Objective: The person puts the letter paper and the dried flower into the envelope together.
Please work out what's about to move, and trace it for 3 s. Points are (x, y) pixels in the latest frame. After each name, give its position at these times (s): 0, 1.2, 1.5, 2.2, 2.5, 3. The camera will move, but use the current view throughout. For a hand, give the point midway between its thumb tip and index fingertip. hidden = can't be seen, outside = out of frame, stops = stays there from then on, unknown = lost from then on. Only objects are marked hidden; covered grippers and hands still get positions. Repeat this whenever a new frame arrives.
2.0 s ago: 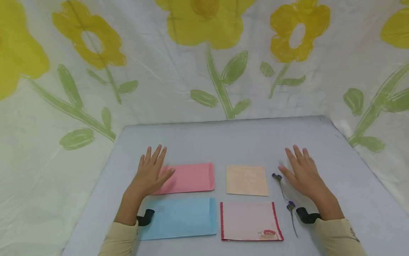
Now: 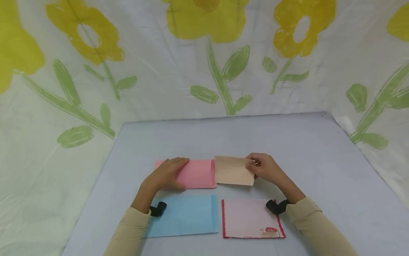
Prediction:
beige letter paper: (235, 171) (229, 174) (228, 174) (223, 174) (222, 174) (218, 175)
right hand: (243, 166) (237, 165) (242, 165) (236, 164) (232, 165) (225, 165)

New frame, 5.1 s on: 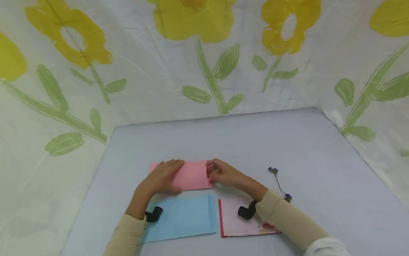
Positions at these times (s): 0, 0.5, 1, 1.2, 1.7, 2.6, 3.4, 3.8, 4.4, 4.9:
purple dried flower with short stem: (276, 176) (276, 176) (272, 174) (270, 171) (267, 167) (244, 172) (234, 166) (228, 166) (219, 170) (212, 171)
right hand: (206, 171) (258, 162) (264, 171) (265, 168) (260, 159) (247, 165) (240, 164) (234, 166) (224, 170) (215, 172)

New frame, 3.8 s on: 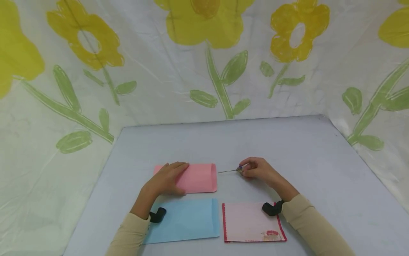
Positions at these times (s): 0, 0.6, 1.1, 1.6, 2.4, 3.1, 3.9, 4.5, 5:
pink letter paper with red borders: (253, 222) (253, 222) (253, 222) (253, 222) (253, 222) (253, 222) (252, 222) (253, 209) (242, 220)
purple dried flower with short stem: (234, 170) (224, 174) (218, 174) (213, 175) hidden hidden hidden hidden hidden
left hand: (184, 179) (184, 179) (184, 179) (184, 178) (184, 178) (182, 179) (186, 218) stops
right hand: (239, 170) (229, 173) (220, 175) (213, 178) (209, 176) (248, 192) (264, 213) (273, 206) (261, 210)

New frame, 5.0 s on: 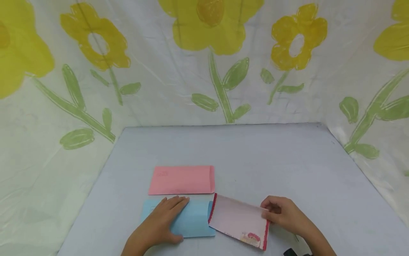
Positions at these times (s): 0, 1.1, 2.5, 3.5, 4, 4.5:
pink letter paper with red borders: (239, 221) (232, 221) (229, 220) (222, 220) (218, 221) (214, 221)
right hand: (258, 212) (249, 207) (251, 208) (236, 212) (227, 214) (218, 215)

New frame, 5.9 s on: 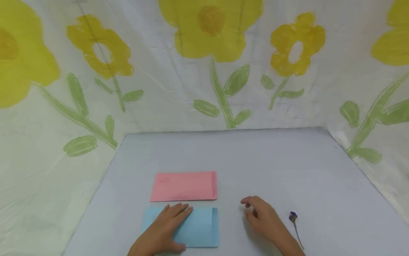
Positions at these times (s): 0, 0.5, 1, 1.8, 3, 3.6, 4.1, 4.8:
purple dried flower with long curved stem: (295, 224) (293, 224) (292, 224) (257, 208) (236, 220) (224, 222) (218, 223) (213, 223)
right hand: (240, 208) (279, 214) (284, 222) (264, 208) (244, 218) (231, 220) (220, 221) (212, 223)

